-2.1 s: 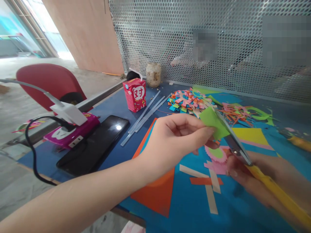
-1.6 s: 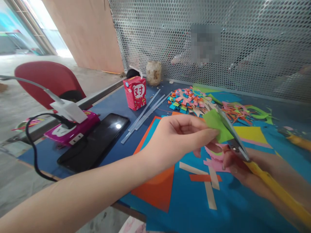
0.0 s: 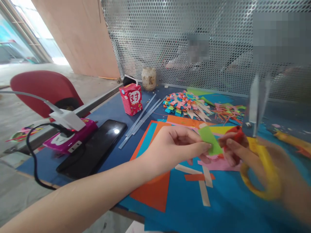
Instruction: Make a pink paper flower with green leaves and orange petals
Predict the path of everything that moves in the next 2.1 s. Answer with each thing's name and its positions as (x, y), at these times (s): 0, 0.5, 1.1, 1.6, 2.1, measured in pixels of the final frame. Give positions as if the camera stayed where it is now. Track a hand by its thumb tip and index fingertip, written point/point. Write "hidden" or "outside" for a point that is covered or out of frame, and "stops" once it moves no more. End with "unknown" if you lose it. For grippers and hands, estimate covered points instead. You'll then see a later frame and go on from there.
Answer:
yellow and red handled scissors: (239, 141) (248, 131) (242, 138) (254, 151) (253, 154)
green paper leaf piece: (210, 140) (208, 142) (207, 145) (212, 154) (211, 155)
left hand: (219, 146)/(208, 153) (216, 149)/(206, 153) (215, 154)/(208, 158) (222, 160)/(211, 164) (216, 158)/(212, 164)

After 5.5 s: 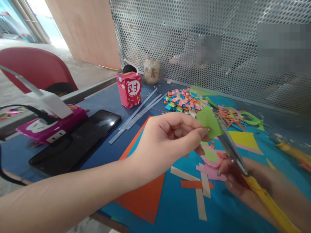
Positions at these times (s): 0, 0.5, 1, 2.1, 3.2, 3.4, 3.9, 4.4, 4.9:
green paper leaf piece: (209, 123) (209, 123) (208, 123) (206, 123) (210, 131) (211, 132) (212, 132) (215, 138) (213, 137)
left hand: (209, 132)/(209, 138) (209, 131)/(208, 138) (211, 130)/(206, 137) (209, 132)/(206, 140) (209, 132)/(209, 147) (210, 132)/(209, 148) (210, 133)/(209, 148) (213, 138)/(212, 153) (214, 138)/(211, 152)

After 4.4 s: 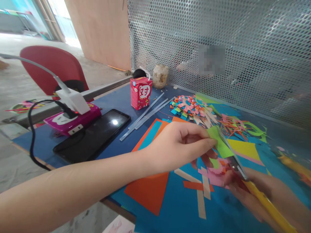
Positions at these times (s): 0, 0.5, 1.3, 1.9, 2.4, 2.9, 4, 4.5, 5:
yellow and red handled scissors: (240, 172) (240, 173) (242, 173) (243, 172) (244, 173) hidden hidden (249, 170) (248, 170)
green paper leaf piece: (220, 142) (218, 142) (215, 139) (218, 141) (216, 139) (213, 137) (216, 129) (219, 126) (220, 131)
left hand: (218, 142)/(216, 155) (219, 143)/(215, 155) (216, 138)/(214, 147) (219, 141)/(215, 151) (215, 137)/(214, 147) (212, 135)/(211, 142) (213, 128)/(211, 130) (218, 130)/(213, 132) (220, 134)/(213, 136)
right hand: (231, 182)/(226, 186) (229, 182)/(227, 186) (230, 181)/(228, 186) (226, 181)/(219, 176) (229, 182)/(229, 186) unknown

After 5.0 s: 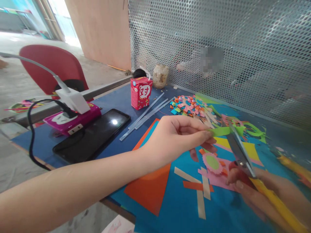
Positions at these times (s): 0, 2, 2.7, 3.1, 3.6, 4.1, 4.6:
yellow and red handled scissors: (248, 170) (244, 175) (246, 176) (243, 174) (243, 174) (244, 175) hidden
green paper leaf piece: (220, 131) (213, 126) (216, 130) (216, 133) stops
left hand: (220, 134)/(213, 136) (215, 123)/(205, 125) (218, 126)/(209, 127) (215, 128)/(210, 129) (217, 128)/(211, 130) (221, 128)/(200, 106) (216, 128)/(201, 109)
right hand: (230, 181)/(229, 179) (228, 187)/(228, 187) (232, 185)/(237, 198) (229, 186)/(231, 192) (230, 184)/(229, 190) (225, 186)/(233, 195) unknown

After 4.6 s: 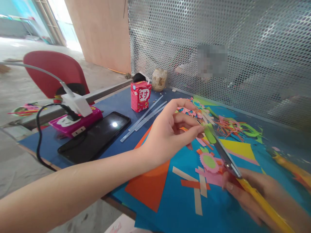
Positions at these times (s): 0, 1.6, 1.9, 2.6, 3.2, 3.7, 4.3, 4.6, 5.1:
green paper leaf piece: (210, 134) (211, 136) (210, 136) (212, 139) (213, 138) (213, 137) (213, 137) (212, 137) (213, 141)
left hand: (208, 129)/(195, 111) (206, 132)/(199, 120) (206, 132)/(199, 120) (208, 136)/(199, 125) (209, 135)/(198, 125) (207, 134)/(197, 124) (207, 134)/(198, 124) (207, 134)/(199, 125) (211, 137)/(201, 127)

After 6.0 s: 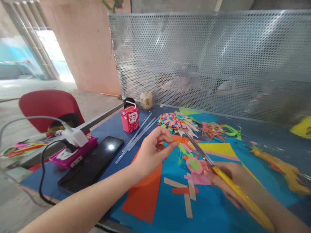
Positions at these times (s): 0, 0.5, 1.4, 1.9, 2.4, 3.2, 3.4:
yellow and red handled scissors: (211, 164) (217, 152) (219, 148) (216, 149) (214, 151) (210, 153) (210, 153)
forked green paper offcut: (181, 158) (181, 158) (181, 158) (183, 159) (181, 152) (172, 146) (171, 146)
left hand: (178, 143)/(170, 140) (176, 140)/(176, 139) (198, 131)/(199, 125) (184, 165)/(189, 150) (179, 147)/(181, 147) (170, 143)/(171, 145) (170, 142)/(170, 144)
right hand: (198, 170)/(214, 184) (209, 152)/(218, 162) (212, 146)/(217, 156) (212, 148)/(218, 158) (211, 150)/(221, 160) (209, 154)/(213, 160) (209, 154)/(212, 159)

